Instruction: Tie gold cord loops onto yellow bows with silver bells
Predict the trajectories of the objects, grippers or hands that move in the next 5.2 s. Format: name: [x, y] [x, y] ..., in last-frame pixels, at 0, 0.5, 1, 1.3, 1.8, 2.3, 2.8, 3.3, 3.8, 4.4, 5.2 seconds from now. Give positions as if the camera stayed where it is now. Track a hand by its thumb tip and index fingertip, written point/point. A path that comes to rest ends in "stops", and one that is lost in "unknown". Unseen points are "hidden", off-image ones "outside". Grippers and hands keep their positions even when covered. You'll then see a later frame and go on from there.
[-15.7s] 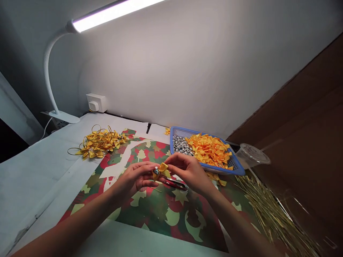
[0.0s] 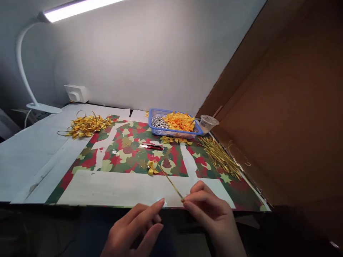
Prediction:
gold cord: [170, 181] [157, 218] [170, 245] [168, 254] [159, 251] [177, 222] [177, 215] [183, 232] [172, 232] [172, 230] [174, 232]
left hand: [156, 223]/[165, 202] [157, 217]/[164, 211] [153, 223]/[156, 227] [151, 223]/[154, 225] [147, 220]/[149, 219] [155, 231]/[163, 238] [155, 232]/[164, 240] [155, 227]/[164, 235] [158, 231]/[167, 232] [158, 235]/[167, 234] [153, 229]/[157, 231]
right hand: [184, 200]/[184, 206] [173, 236]/[171, 239] outside outside outside [183, 212]/[180, 210] [185, 194]/[184, 190] [186, 199]/[187, 198] [166, 216]/[167, 219] [162, 219]/[164, 222] [164, 216]/[167, 219]

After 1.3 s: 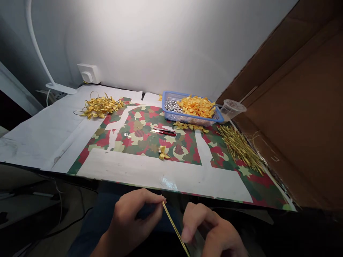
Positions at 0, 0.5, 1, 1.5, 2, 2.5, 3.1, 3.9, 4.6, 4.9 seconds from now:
gold cord: [176, 230] [168, 227] [188, 204] [188, 197] [194, 214] [181, 211] [181, 210] [184, 212] [174, 211] [173, 212]
left hand: [160, 201]/[164, 203] [156, 198]/[158, 197] [164, 208]/[172, 216] [163, 209]/[172, 217] [163, 204]/[173, 213] [166, 208]/[176, 211] [166, 212]/[176, 213] [161, 206]/[165, 208] [165, 200]/[169, 206] [164, 201]/[166, 211]
right hand: outside [202, 247]/[177, 239] [195, 196]/[195, 195] [197, 178]/[198, 175] [198, 184]/[200, 183] [175, 197]/[176, 199] [172, 199]/[172, 201] [174, 197]/[176, 199] [170, 196]/[172, 198] [169, 197]/[167, 201]

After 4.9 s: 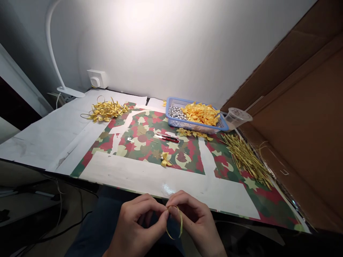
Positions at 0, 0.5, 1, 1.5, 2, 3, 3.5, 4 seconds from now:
yellow bow with silver bell: [166, 160] [166, 160] [166, 160] [166, 160] [163, 149] [161, 144] [163, 141] [163, 141]
gold cord: [174, 223] [175, 236] outside [194, 195] [182, 175] [166, 148] [170, 144] [168, 144]
left hand: [165, 210]/[167, 221] [167, 221]/[166, 234] [168, 248]/[167, 255] [162, 150]/[162, 149] [165, 144]/[160, 149] [157, 145]/[157, 150] [161, 141]/[158, 145] [163, 140]/[162, 142]
right hand: [170, 206]/[169, 210] [172, 221]/[173, 225] outside/[175, 250] [191, 184]/[191, 193] unknown

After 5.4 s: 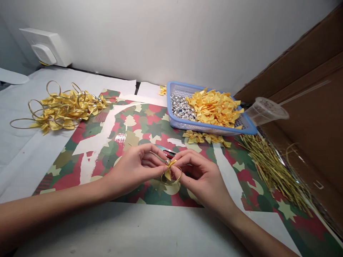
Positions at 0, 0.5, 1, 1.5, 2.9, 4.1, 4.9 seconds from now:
yellow bow with silver bell: [169, 169] [169, 169] [168, 161] [167, 157] [174, 167] [172, 167] [173, 170]
gold cord: [172, 176] [173, 175] [164, 161] [160, 160] [165, 165] [178, 167] [177, 184]
left hand: [171, 168]/[166, 164] [170, 167]/[163, 163] [167, 160]/[151, 153] [166, 158]/[143, 150] [171, 165]/[145, 159] [169, 164]/[146, 160] [165, 175]/[157, 177]
right hand: [170, 168]/[174, 174] [170, 169]/[174, 174] [175, 170]/[173, 167] [172, 170]/[171, 177] [188, 168]/[195, 174] [181, 171]/[181, 170] [179, 173]/[178, 174]

